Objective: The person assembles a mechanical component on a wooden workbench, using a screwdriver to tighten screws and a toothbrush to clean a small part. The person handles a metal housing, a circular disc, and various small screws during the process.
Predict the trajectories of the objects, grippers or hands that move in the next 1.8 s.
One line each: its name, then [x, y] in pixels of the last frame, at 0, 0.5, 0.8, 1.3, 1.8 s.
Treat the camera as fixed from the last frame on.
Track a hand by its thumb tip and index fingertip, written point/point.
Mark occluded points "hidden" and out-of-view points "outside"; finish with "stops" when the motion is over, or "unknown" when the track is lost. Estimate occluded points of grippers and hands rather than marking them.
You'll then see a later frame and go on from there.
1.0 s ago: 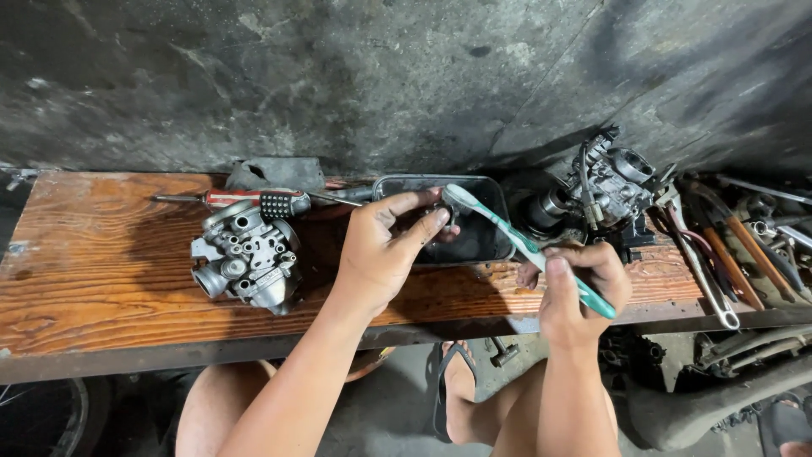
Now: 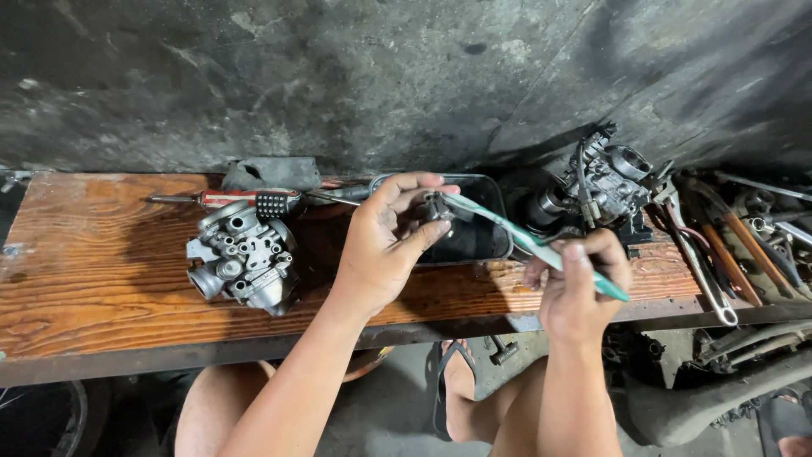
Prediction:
green and white toothbrush: [532, 245] [536, 240] [532, 247] [509, 254] [530, 235]
right hand: [579, 244]/[567, 255] [575, 249]/[568, 255] [571, 254]/[565, 262] [520, 243]/[523, 266] [558, 244]/[553, 251]

